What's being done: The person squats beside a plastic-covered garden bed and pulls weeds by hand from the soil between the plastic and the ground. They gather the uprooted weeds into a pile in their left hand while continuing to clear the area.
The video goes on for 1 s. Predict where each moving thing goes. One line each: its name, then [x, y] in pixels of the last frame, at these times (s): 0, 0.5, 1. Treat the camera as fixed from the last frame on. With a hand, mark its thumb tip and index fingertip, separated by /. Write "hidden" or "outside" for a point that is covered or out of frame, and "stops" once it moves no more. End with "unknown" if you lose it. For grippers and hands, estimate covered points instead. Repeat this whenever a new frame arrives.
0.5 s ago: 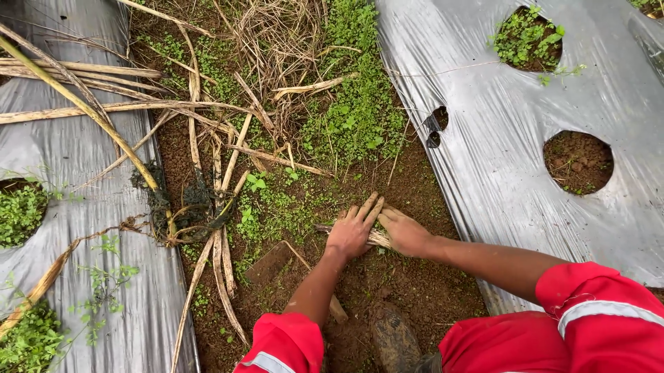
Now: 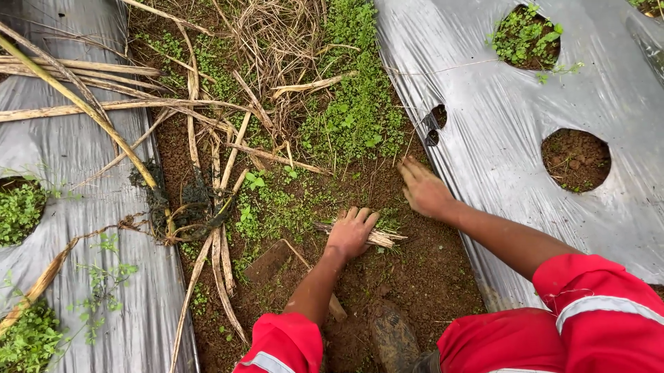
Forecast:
left hand: [366, 247]/[375, 217] [366, 246]/[374, 217] [366, 235]/[382, 202]
right hand: [402, 189]/[397, 166] [387, 191]/[360, 180] [400, 227]/[385, 222]

